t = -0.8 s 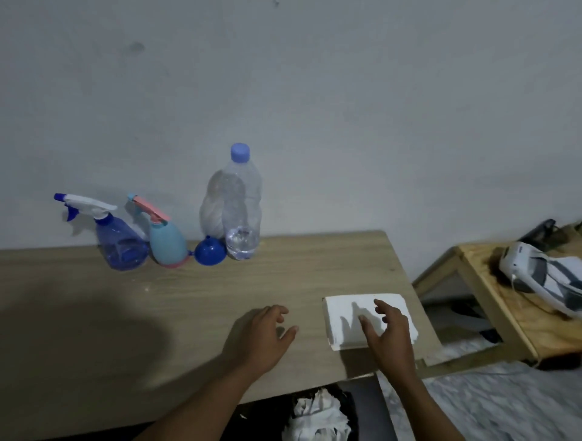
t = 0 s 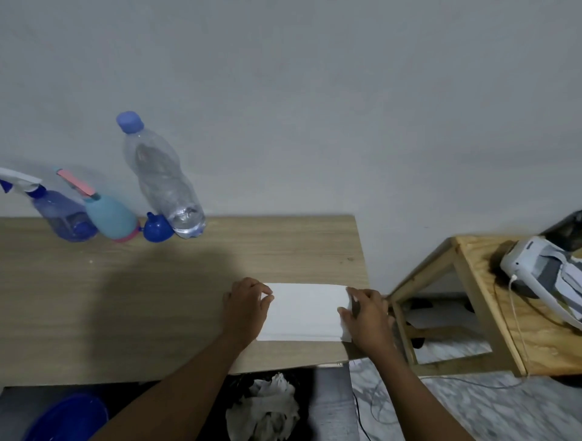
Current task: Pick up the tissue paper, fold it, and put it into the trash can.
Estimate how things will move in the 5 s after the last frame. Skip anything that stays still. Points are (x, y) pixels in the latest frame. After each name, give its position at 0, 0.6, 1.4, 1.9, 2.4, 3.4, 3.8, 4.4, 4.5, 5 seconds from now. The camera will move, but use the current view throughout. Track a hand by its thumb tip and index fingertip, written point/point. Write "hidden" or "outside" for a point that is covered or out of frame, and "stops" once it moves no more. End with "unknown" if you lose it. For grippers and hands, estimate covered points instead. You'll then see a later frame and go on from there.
white tissue sheet: (306, 310) (305, 312) (306, 312) (308, 310) (296, 267) (49, 311) (50, 294) stops
left hand: (270, 299)/(269, 297) (269, 307)/(269, 302) (265, 301)/(271, 299) (267, 289)/(259, 292) (256, 262)/(254, 229) outside/(6, 276) (0, 305)/(8, 261) (25, 278)/(40, 257) (30, 279)/(45, 259) (32, 280)/(44, 256)
right hand: (342, 307)/(348, 288) (341, 312)/(339, 306) (340, 309)/(343, 286) (347, 292)/(356, 286) (327, 264)/(328, 238) (68, 311)/(89, 265) (60, 290)/(87, 250) (27, 275)/(61, 252) (36, 277)/(65, 254) (37, 279)/(66, 255)

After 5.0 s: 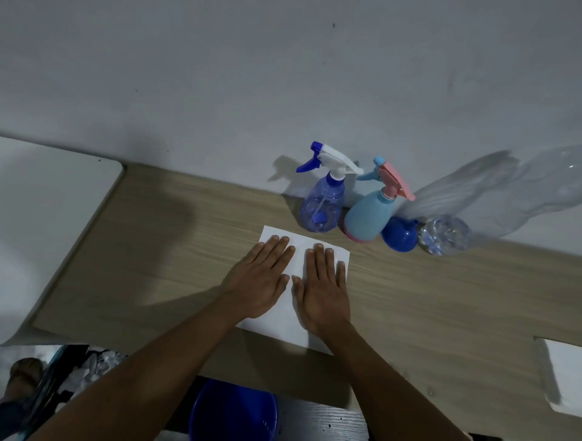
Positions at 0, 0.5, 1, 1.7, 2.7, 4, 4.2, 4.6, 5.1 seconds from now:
white tissue sheet: (292, 289) (295, 295) (342, 310) (469, 320) (437, 383) (299, 352) (297, 360) (321, 370) (458, 401)
left hand: (287, 274)/(288, 245) (287, 282)/(285, 253) (334, 300)/(325, 270) (468, 313)/(460, 281) (427, 389)/(418, 350) (265, 367)/(272, 349) (268, 362)/(273, 330) (285, 363)/(288, 355) (415, 404)/(427, 391)
right hand: (295, 275)/(312, 249) (300, 282)/(313, 254) (346, 299)/(352, 267) (478, 315)/(482, 286) (445, 391)/(448, 353) (335, 359)/(323, 333) (333, 372)/(321, 341) (360, 358)/(361, 339) (507, 398)/(506, 397)

